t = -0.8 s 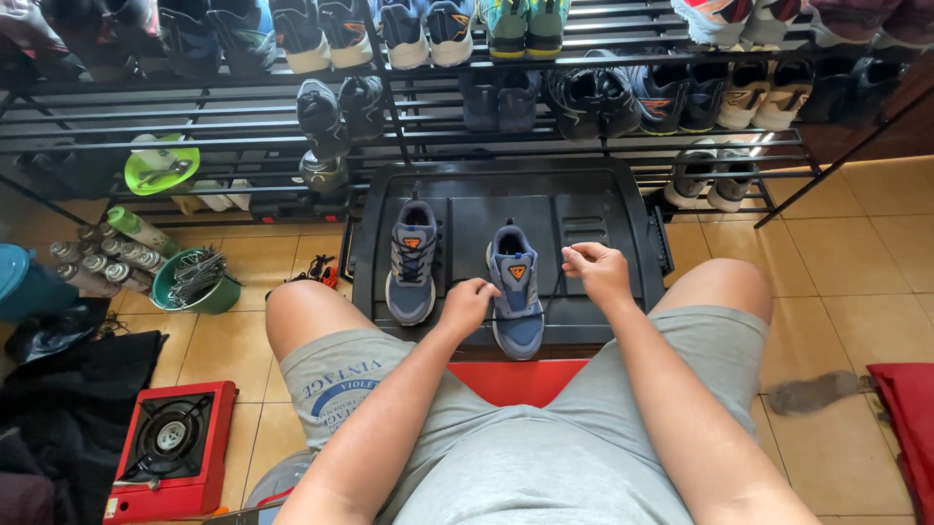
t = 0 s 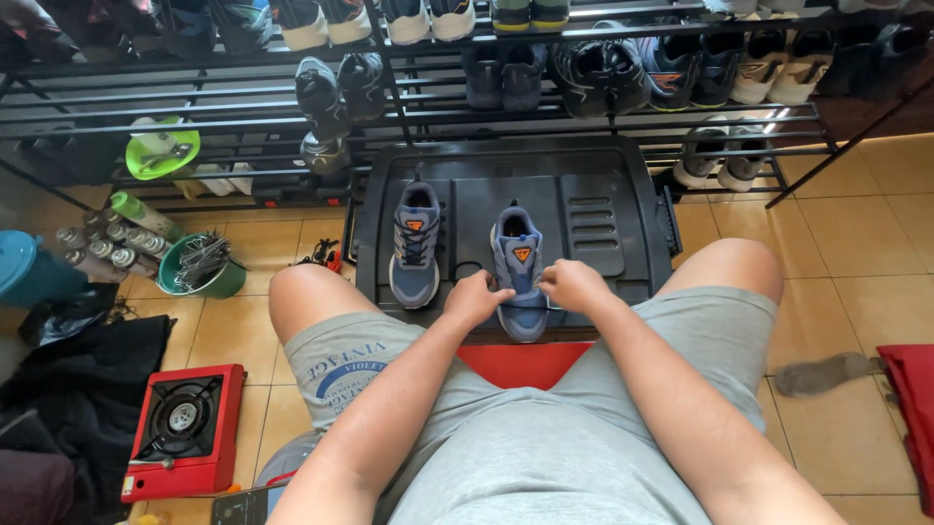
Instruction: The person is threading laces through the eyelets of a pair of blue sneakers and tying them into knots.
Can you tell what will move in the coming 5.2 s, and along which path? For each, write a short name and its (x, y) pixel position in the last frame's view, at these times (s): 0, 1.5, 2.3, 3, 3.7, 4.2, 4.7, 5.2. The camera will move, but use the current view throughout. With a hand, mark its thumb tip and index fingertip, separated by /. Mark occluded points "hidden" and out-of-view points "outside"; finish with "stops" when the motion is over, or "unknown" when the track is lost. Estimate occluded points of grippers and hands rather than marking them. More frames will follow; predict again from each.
dark shoelace: (527, 305) (512, 289) (508, 289) (506, 298) (513, 295) stops
left hand: (512, 289)/(491, 286) (499, 268)/(486, 275) (503, 281)/(503, 278) (497, 296)/(489, 296) (510, 291)/(501, 295) (513, 295)/(501, 301) (498, 291)/(496, 300) (500, 289)/(496, 298)
right hand: (541, 287)/(546, 289) (525, 262)/(528, 266) (510, 285)/(509, 281) (524, 284)/(511, 276) (521, 291)/(508, 283) stops

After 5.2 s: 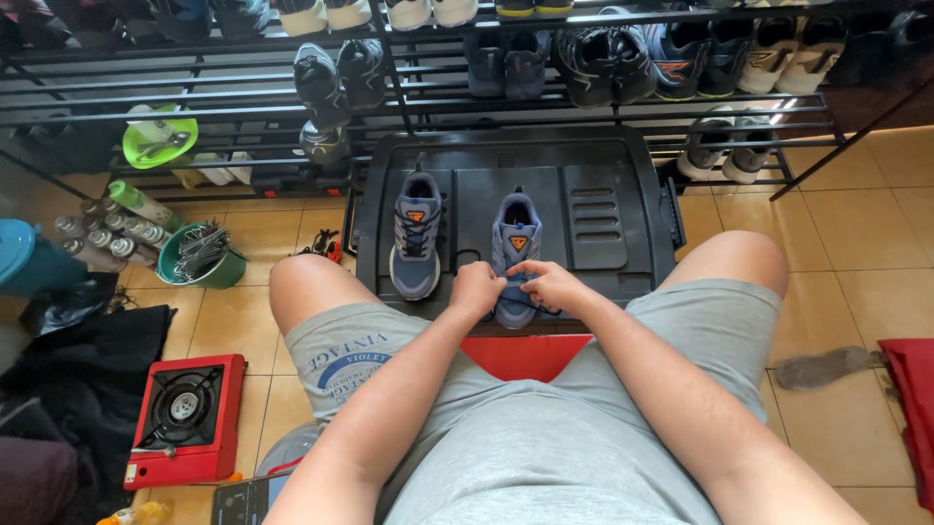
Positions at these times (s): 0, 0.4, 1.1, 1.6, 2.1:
dark shoelace: (514, 293) (516, 293) (511, 290) (510, 279) (532, 252)
left hand: (500, 281)/(496, 290) (506, 279)/(499, 283) (501, 281)/(489, 278) (504, 289)/(507, 254) (511, 297)/(506, 277)
right hand: (524, 285)/(509, 276) (524, 281)/(511, 277) (509, 281)/(502, 273) (510, 277)/(512, 278) (566, 215)/(561, 213)

